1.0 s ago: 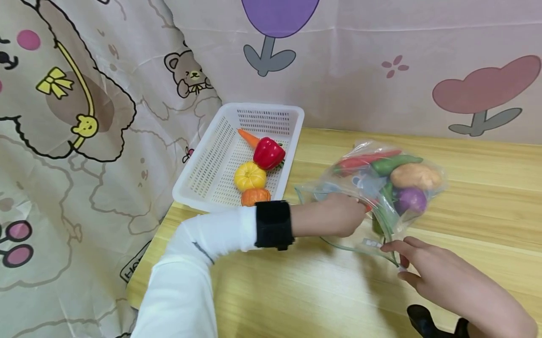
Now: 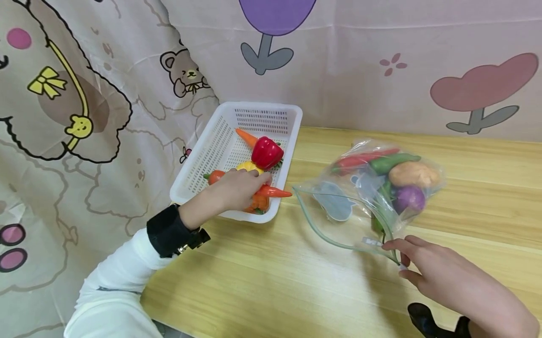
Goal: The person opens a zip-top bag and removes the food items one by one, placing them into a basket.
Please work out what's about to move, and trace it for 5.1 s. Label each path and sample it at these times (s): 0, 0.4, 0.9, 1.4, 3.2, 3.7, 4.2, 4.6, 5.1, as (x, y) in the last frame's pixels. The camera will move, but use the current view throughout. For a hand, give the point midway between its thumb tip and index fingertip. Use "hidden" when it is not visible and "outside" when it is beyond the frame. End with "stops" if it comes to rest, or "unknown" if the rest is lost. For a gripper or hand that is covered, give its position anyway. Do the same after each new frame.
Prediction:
red chili pepper: (249, 186) (249, 184) (242, 182) (233, 194) stops
purple onion: (410, 200) (410, 200) (410, 200) (410, 200) (416, 206) (405, 211) (375, 224) (355, 233) (304, 210)
left hand: (266, 194) (265, 194) (266, 185) (327, 221) (424, 202) (429, 213) (393, 232) (359, 237) (311, 219)
right hand: (398, 265) (398, 264) (399, 265) (398, 266) (370, 275) (370, 275) (370, 271) stops

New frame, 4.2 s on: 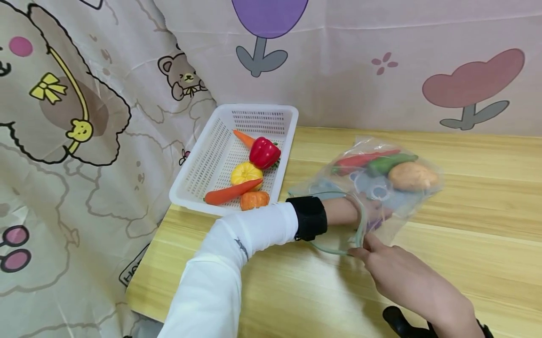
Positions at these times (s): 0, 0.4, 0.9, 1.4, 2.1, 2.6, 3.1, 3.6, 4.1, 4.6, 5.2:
purple onion: (370, 219) (350, 228) (301, 205) (253, 177) (247, 169) stops
green chili pepper: (377, 203) (377, 203) (377, 203) (377, 203) (377, 203) (339, 203) (344, 202) (334, 210) (283, 192) (254, 176) (258, 185)
left hand: (389, 227) (356, 232) (309, 216) (263, 178) (334, 224) (370, 205) (369, 208) (349, 222) (304, 202) (274, 177) (267, 181)

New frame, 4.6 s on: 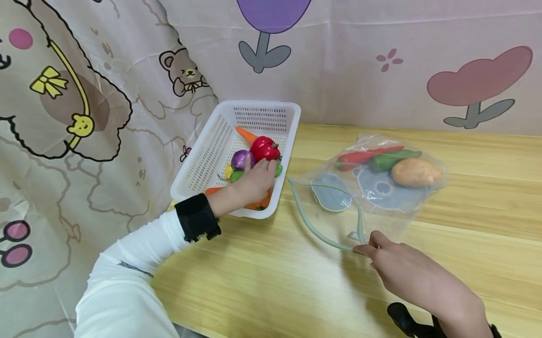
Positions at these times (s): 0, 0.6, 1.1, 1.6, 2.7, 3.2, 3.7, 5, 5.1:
red chili pepper: (368, 155) (368, 155) (368, 155) (368, 155) (368, 167) (357, 180) (357, 211) (245, 176) (245, 176)
left hand: (276, 175) (269, 179) (340, 229) (374, 208) (378, 171) (377, 179) (356, 222) (251, 173) (251, 171)
right hand: (370, 262) (370, 262) (367, 262) (364, 266) (357, 275) (361, 264) (367, 260) (374, 256) (374, 256)

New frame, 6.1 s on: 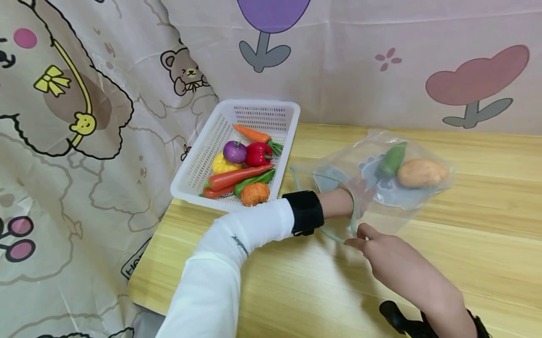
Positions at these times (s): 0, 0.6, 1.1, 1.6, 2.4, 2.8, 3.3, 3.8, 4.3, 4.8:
clear zip-top bag: (374, 182) (366, 192) (367, 194) (380, 181) (379, 182) (379, 181) (379, 181) (375, 181) (367, 192) (375, 188)
green chili pepper: (391, 161) (388, 169) (366, 182) (327, 181) (258, 179) (248, 171) stops
tan potato: (423, 173) (423, 173) (423, 173) (423, 173) (423, 173) (423, 173) (423, 173) (423, 173) (408, 180) (399, 186)
left hand: (381, 199) (402, 184) (390, 190) unknown
right hand: (365, 252) (351, 267) (357, 267) (373, 252) (378, 252) (378, 252) (378, 253) (372, 250) (368, 270) (373, 262)

